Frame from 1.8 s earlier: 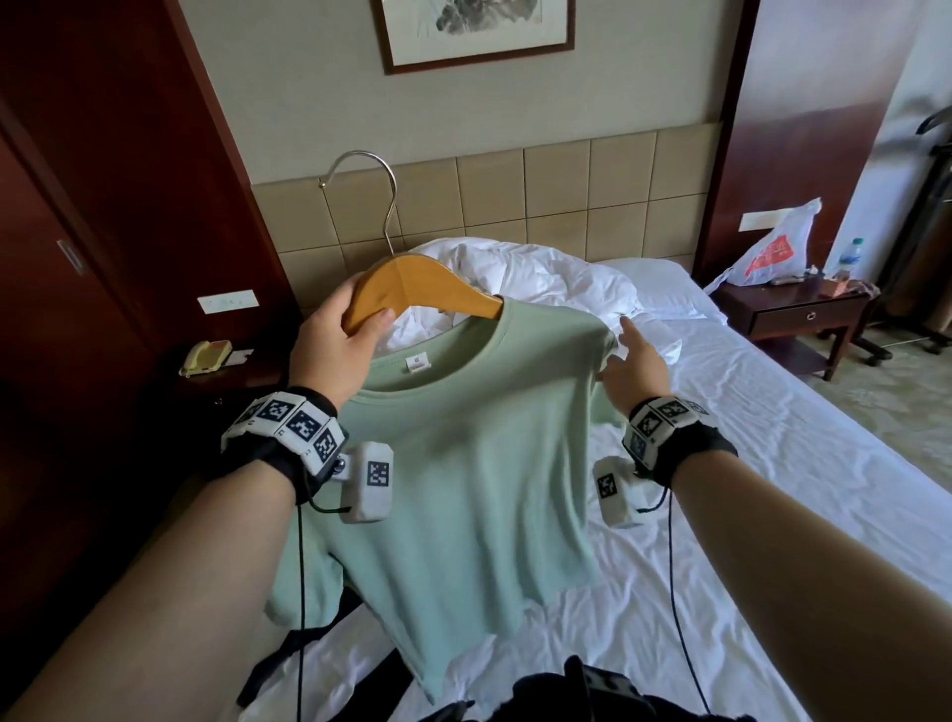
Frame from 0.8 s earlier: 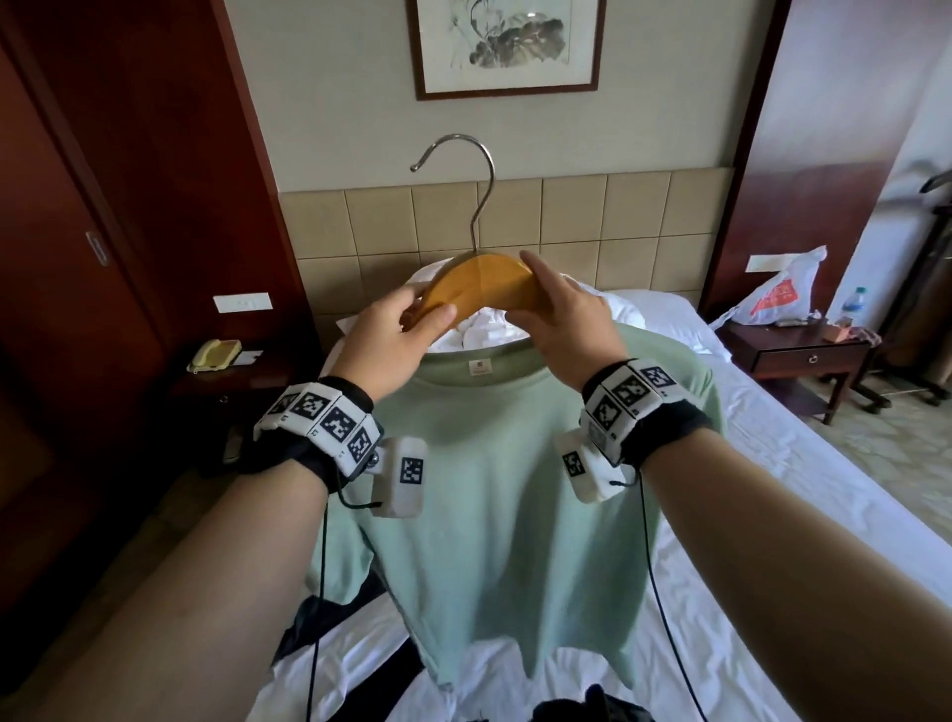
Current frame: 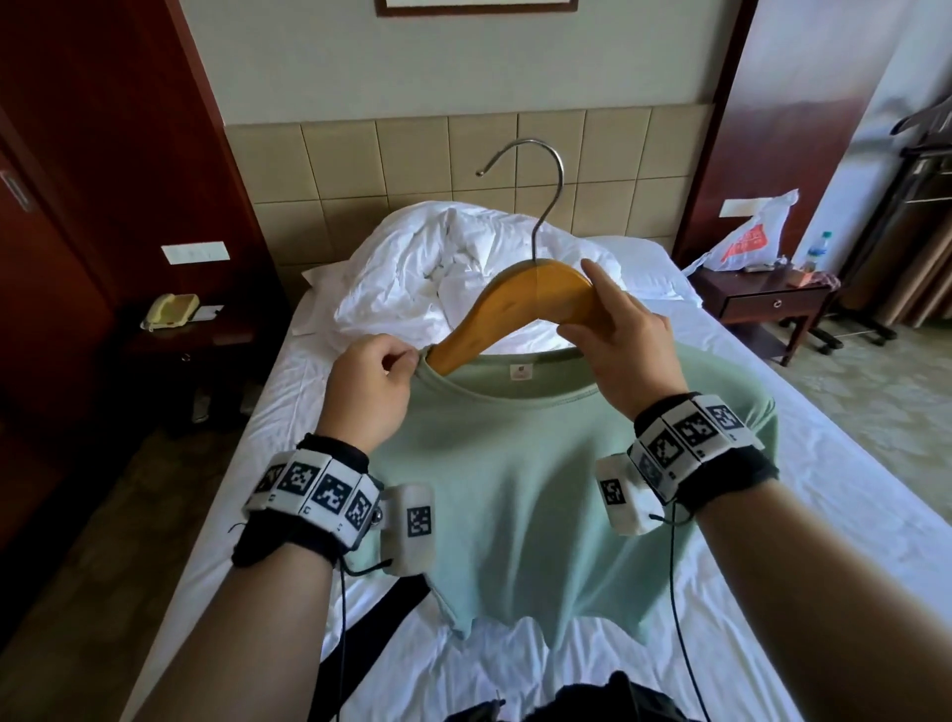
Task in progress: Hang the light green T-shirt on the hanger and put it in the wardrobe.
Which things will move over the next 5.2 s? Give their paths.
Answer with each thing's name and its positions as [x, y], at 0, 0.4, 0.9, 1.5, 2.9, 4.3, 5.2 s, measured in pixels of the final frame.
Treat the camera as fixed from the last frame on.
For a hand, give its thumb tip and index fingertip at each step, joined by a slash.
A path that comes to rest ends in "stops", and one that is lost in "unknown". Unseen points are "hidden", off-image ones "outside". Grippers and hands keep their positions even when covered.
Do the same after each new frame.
light green T-shirt: [528, 484] [504, 510] [491, 535] [643, 509] [782, 468] [417, 713] hidden
wooden hanger: [533, 289] [526, 330] [519, 361] [668, 327] [843, 220] [299, 420] hidden
left hand: [409, 351]/[414, 358] [410, 383]/[408, 374] [389, 432]/[391, 418] [522, 394]/[521, 395] [659, 279]/[625, 246] [275, 490]/[212, 395] unknown
right hand: [565, 323]/[586, 259] [548, 369]/[571, 309] [546, 399]/[571, 341] [701, 365]/[727, 306] [877, 274]/[914, 195] [354, 447]/[352, 352] unknown

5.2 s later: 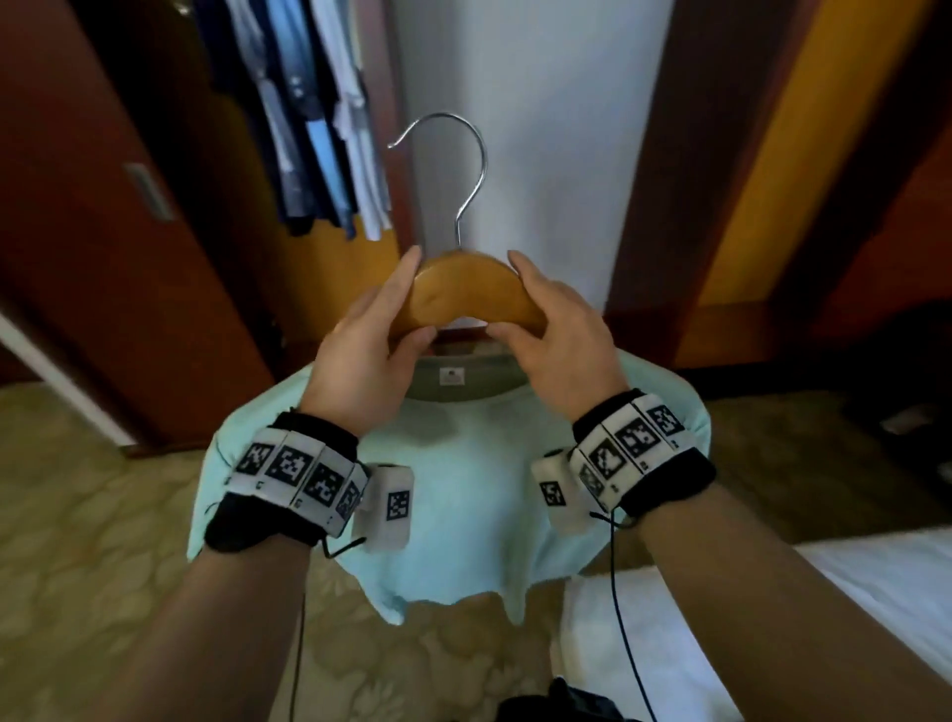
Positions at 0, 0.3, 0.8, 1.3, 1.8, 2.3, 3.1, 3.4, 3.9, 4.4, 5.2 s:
light green T-shirt: [469, 491] [404, 401] [356, 283] [230, 213] [221, 154] [213, 109] [159, 126] [134, 111] [123, 83] [108, 65] [83, 29]
wooden hanger: [464, 284] [388, 239] [320, 171] [224, 125] [227, 73] [204, 51] [177, 38] [171, 13] outside outside outside
left hand: [428, 329]/[408, 243] [364, 274]/[337, 204] [304, 197]/[277, 144] [210, 138]/[188, 107] [221, 92]/[194, 61] [214, 61]/[181, 40] [192, 44]/[173, 23] [187, 16]/outside outside outside outside
right hand: [487, 324]/[512, 252] [416, 263]/[426, 208] [347, 186]/[345, 158] [247, 140]/[247, 108] [245, 92]/[249, 63] [233, 75]/[227, 49] [204, 106]/[217, 70] [181, 91]/[195, 57] [170, 56]/[187, 26] [153, 45]/[168, 16] outside

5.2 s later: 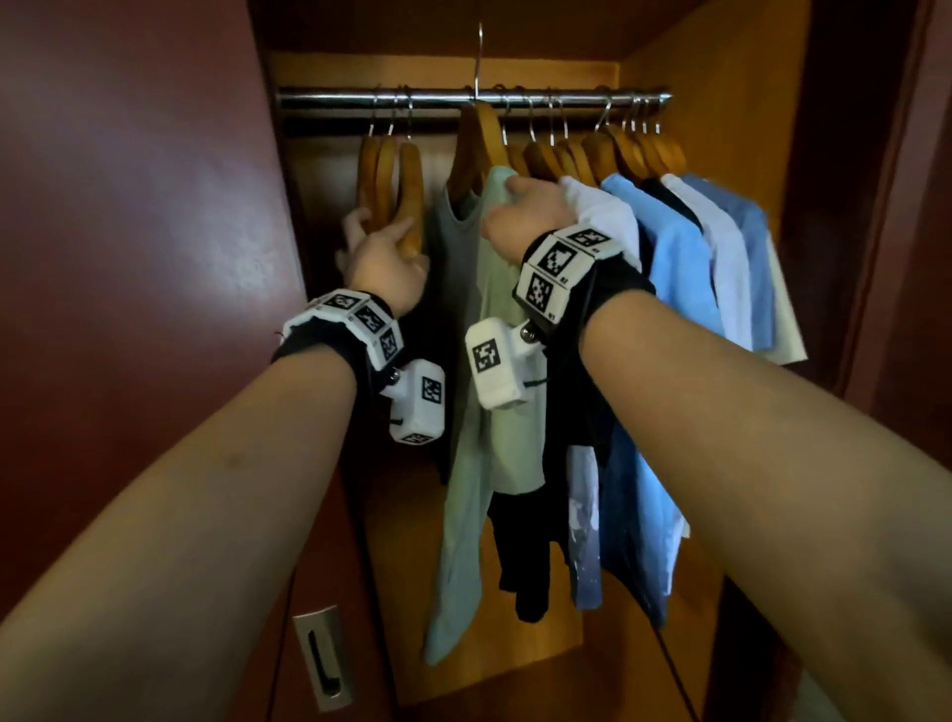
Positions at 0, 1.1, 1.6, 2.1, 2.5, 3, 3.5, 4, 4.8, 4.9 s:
light green T-shirt: [483, 402] [483, 376] [490, 394] [506, 377] stops
wooden hanger: [479, 137] [451, 180] [468, 179] stops
wooden hanger with crossbar: [411, 179] [418, 182] [420, 181] [432, 184] [435, 178] [435, 174] [433, 171] [443, 136] [520, 143] [530, 133]
pair of wooden clip hangers: [376, 179] [386, 182] [390, 183] [405, 182] [404, 189] [404, 191] [391, 192] [387, 190] [412, 190] [412, 190]
left hand: [420, 257]/[415, 222] [433, 256]/[419, 221] [438, 259]/[424, 223] [464, 256]/[441, 229] [424, 265]/[427, 248] [437, 272]/[435, 242] [406, 269]/[404, 244] [405, 267]/[403, 239] [513, 267]/[481, 232] [535, 262]/[495, 217]
right hand: [494, 204]/[517, 172] [475, 246]/[481, 222] [477, 242]/[491, 217] [485, 212]/[486, 198] [432, 226]/[455, 203] [447, 243]/[457, 216] [451, 239]/[453, 209] [472, 202]/[464, 179] [570, 316]/[597, 256] [594, 331]/[620, 263]

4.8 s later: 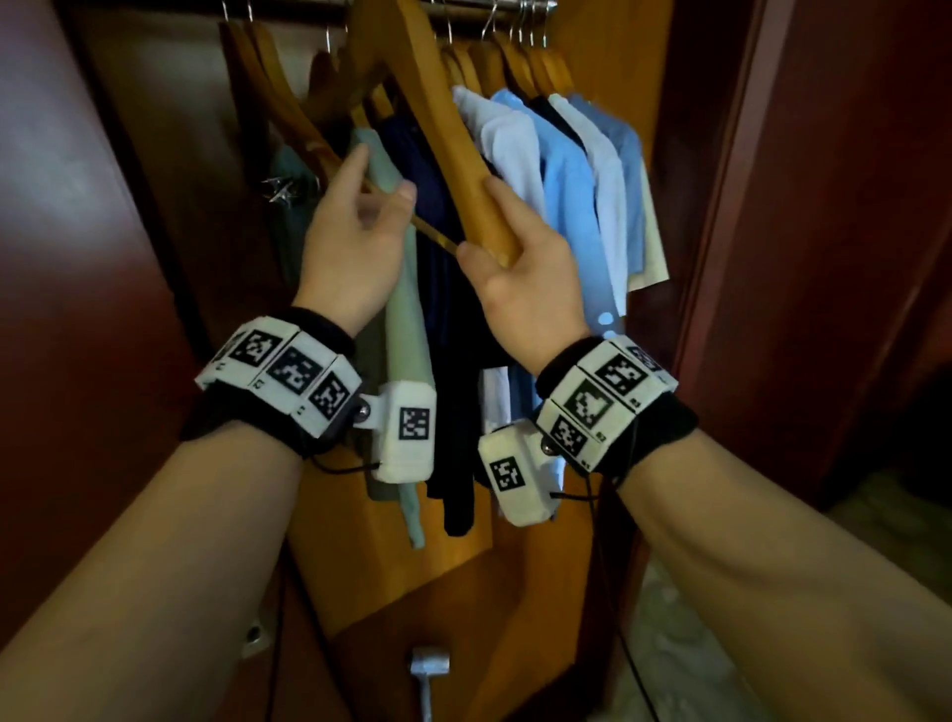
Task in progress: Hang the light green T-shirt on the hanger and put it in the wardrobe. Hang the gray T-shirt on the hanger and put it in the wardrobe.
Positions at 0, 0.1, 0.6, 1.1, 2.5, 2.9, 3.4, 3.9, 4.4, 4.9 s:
wooden hanger with crossbar: [399, 37] [411, 23] [821, 62] outside hidden hidden hidden hidden hidden outside
left hand: [402, 189]/[363, 147] [425, 183]/[376, 129] [869, 251]/[669, 133] outside unknown
right hand: [466, 243]/[490, 178] [489, 258]/[513, 186] [936, 472]/outside outside unknown

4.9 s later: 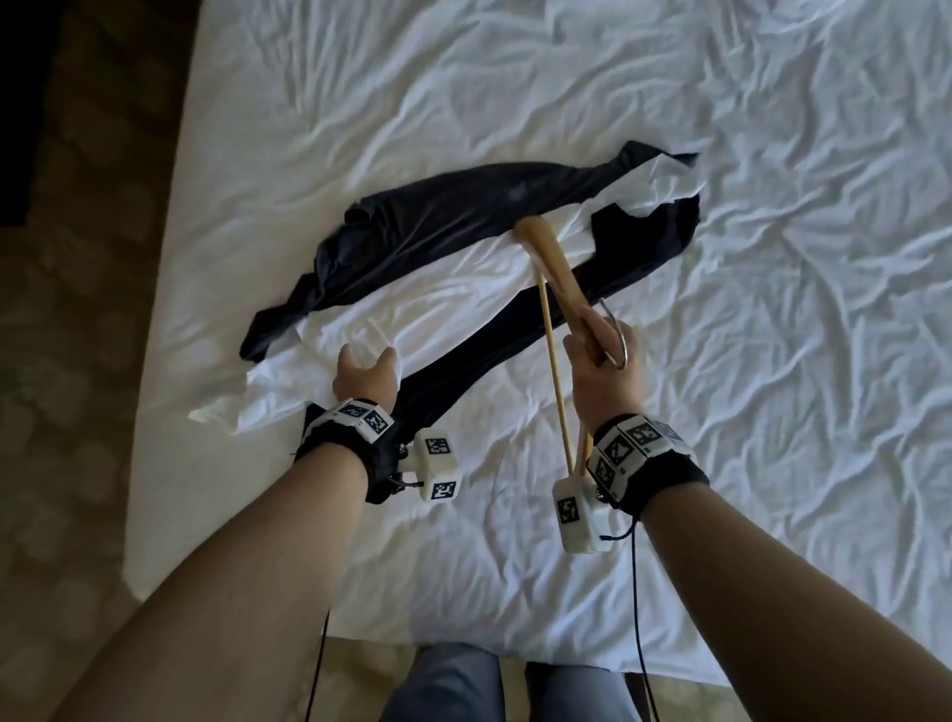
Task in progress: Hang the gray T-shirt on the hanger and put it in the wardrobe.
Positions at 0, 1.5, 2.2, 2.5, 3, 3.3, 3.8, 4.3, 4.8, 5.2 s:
wooden hanger with crossbar: [583, 320] [763, 372] [678, 364] [656, 355] [670, 360] [694, 396] [708, 410] [756, 387] [703, 387] [684, 380]
dark gray T-shirt: [424, 223] [424, 223] [424, 223] [424, 223] [424, 223] [424, 223] [424, 223] [424, 223] [510, 332] [514, 359]
white T-shirt: [431, 305] [532, 422] [540, 416] [540, 416] [540, 416] [543, 417] [540, 409] [590, 438] [594, 464] [594, 464]
left hand: [393, 346]/[351, 344] [667, 599]/[645, 583] [457, 365]/[396, 351] [469, 341]/[425, 324] [479, 359]/[464, 328] [470, 376]/[465, 373] [462, 374]/[446, 357] [582, 488]/[580, 492] [513, 404]/[497, 390] [496, 378]/[492, 393]
right hand: [574, 337]/[580, 321] [748, 383]/[760, 356] [661, 374]/[669, 358] [640, 374]/[644, 352] [652, 374]/[658, 347] [669, 411]/[676, 380] [683, 428]/[696, 394] [725, 401]/[746, 363] [684, 399]/[698, 369] [667, 397]/[677, 367]

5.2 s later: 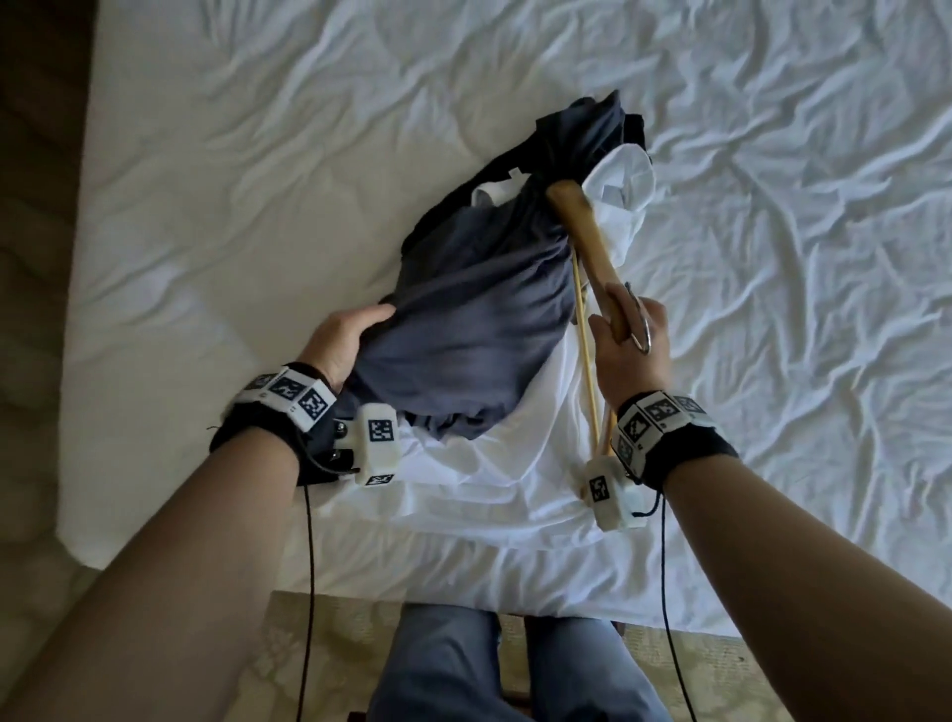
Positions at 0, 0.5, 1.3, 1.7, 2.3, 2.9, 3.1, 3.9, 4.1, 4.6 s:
wooden hanger with crossbar: [613, 301] [632, 248] [657, 255] [677, 248] [740, 268] [748, 275] [742, 273] [746, 225] [823, 90] hidden
dark gray T-shirt: [469, 313] [477, 296] [528, 278] [534, 269] [559, 302] [576, 327] [566, 330] [559, 286] [539, 254] [690, 118]
left hand: [405, 300]/[409, 322] [450, 295]/[416, 264] [528, 277]/[511, 269] [540, 258]/[540, 256] [587, 288]/[548, 228] [594, 301]/[591, 274] [587, 316]/[555, 276] [670, 180]/[620, 218] [799, 70]/[713, 150] unknown
right hand: [595, 319]/[608, 289] [616, 266]/[627, 237] [641, 267]/[649, 240] [665, 258]/[676, 233] [725, 276]/[736, 251] [735, 278]/[744, 254] [730, 275]/[741, 254] [695, 240]/[709, 210] [735, 176]/[741, 125] unknown

